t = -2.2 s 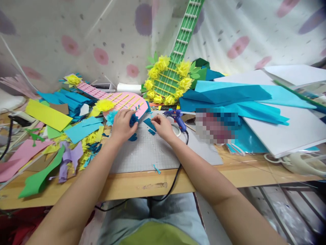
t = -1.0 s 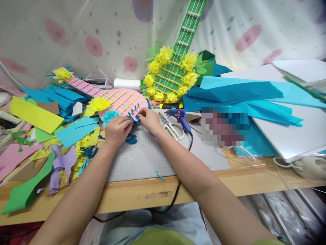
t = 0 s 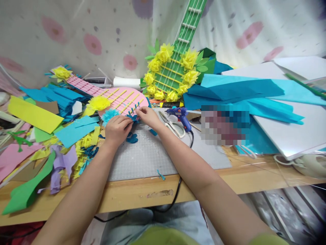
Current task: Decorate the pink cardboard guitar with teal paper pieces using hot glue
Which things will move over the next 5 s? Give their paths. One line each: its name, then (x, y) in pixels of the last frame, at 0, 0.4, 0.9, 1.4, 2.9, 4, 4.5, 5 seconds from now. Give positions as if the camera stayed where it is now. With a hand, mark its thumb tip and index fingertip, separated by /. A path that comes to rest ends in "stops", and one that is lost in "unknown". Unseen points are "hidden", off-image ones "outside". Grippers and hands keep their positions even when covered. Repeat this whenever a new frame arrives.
blue hot glue gun: (182, 115) (182, 115) (182, 115) (182, 115) (180, 114) (179, 112) (162, 131) (157, 135)
left hand: (131, 122)/(133, 122) (132, 123)/(134, 123) (131, 123)/(133, 123) (120, 118)/(120, 112) (128, 139)/(127, 139) (126, 135)/(127, 133) (133, 134)/(125, 128) (134, 135)/(126, 129)
right hand: (135, 110)/(136, 114) (135, 111)/(134, 113) (139, 112)/(138, 113) (147, 116)/(147, 116) (176, 120)/(181, 116) (172, 117)/(174, 116) (155, 135)/(155, 130) (151, 139)/(151, 135)

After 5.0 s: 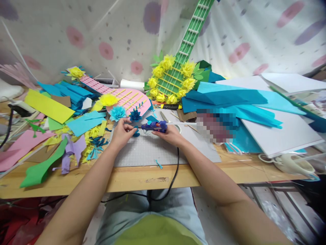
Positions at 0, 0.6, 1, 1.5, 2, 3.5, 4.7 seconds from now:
blue hot glue gun: (158, 127) (158, 127) (173, 115) (176, 113) stops
small teal paper leaf: (134, 126) (134, 126) (137, 128) (127, 122) (117, 119) (125, 120) (148, 112)
left hand: (137, 129)/(130, 123) (137, 129)/(131, 124) (139, 130)/(134, 124) (132, 123)/(128, 122) (125, 119)/(115, 116) (125, 117)/(123, 119) (143, 120)/(139, 104)
right hand: (152, 132)/(152, 130) (152, 132)/(151, 129) (165, 118)/(166, 117) (171, 116)/(175, 116) (167, 126)/(177, 131) (123, 117)/(128, 117) (149, 114)/(148, 113)

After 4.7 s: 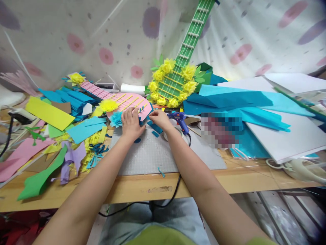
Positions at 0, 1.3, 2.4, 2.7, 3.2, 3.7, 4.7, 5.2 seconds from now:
small teal paper leaf: (149, 116) (140, 120) (139, 119) (139, 119) (139, 118) hidden hidden hidden
left hand: (144, 125)/(140, 109) (137, 122)/(133, 111) (136, 122)/(132, 112) (136, 122)/(132, 112) (133, 120)/(129, 110) (129, 119)/(128, 112) (139, 118)/(139, 119) (130, 111)/(126, 113)
right hand: (150, 118)/(149, 117) (142, 121)/(140, 121) (143, 122)/(140, 117) (142, 123)/(139, 117) (142, 123)/(139, 115) (154, 117)/(152, 113) (169, 130)/(168, 131) (167, 129)/(166, 129)

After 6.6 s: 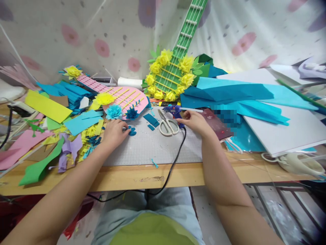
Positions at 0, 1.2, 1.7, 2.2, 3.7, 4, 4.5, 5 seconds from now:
blue hot glue gun: (174, 111) (177, 108) (174, 108) (171, 113) (155, 123) (156, 122) (154, 124) (164, 117)
left hand: (130, 129)/(128, 130) (127, 129)/(128, 125) (126, 126)/(127, 126) (130, 123)/(131, 123) (135, 126)/(128, 122) stops
right hand: (176, 120)/(183, 120) (173, 112)/(176, 110) (169, 112)/(171, 110) (162, 117)/(163, 117) (149, 128)/(148, 125) (149, 127)/(150, 124) (149, 129)/(149, 125) (157, 120)/(159, 119)

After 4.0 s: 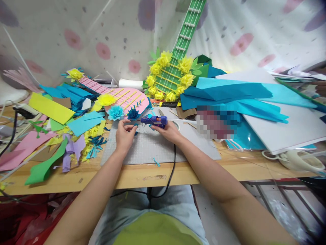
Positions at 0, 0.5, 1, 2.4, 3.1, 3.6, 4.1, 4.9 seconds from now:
blue hot glue gun: (157, 121) (156, 123) (165, 116) (175, 113) stops
small teal paper leaf: (132, 123) (130, 124) (130, 123) (121, 122) (127, 121) (131, 122) (130, 123) (142, 123)
left hand: (137, 126)/(130, 122) (136, 126)/(128, 122) (136, 125)/(128, 121) (128, 121)/(121, 118) (131, 119)/(123, 113) (132, 122)/(124, 113) (131, 122)/(123, 113) (125, 120)/(116, 106)
right hand: (151, 126)/(151, 124) (151, 128)/(150, 125) (159, 120)/(161, 119) (166, 123)/(172, 124) (132, 120)/(139, 119) (130, 120)/(136, 121) (128, 120)/(134, 122) (140, 118)/(145, 118)

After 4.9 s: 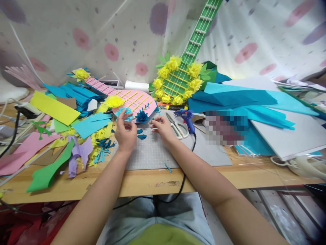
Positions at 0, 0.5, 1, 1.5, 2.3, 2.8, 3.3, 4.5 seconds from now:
small teal paper leaf: (151, 126) (149, 125) (147, 126) (147, 126) (151, 122) (150, 123) (150, 123) (140, 125)
left hand: (136, 122)/(127, 108) (137, 121)/(138, 105) (140, 122)/(140, 107) (137, 121)/(138, 107) (138, 121)/(138, 110) (139, 120)/(141, 115) (139, 120)/(142, 116) (140, 117)/(141, 117)
right hand: (150, 120)/(155, 120) (152, 127)/(153, 122) (149, 127)/(152, 123) (149, 127)/(152, 124) (152, 123)/(155, 121) (153, 126)/(150, 124) (152, 125)/(152, 122) (143, 124)/(147, 121)

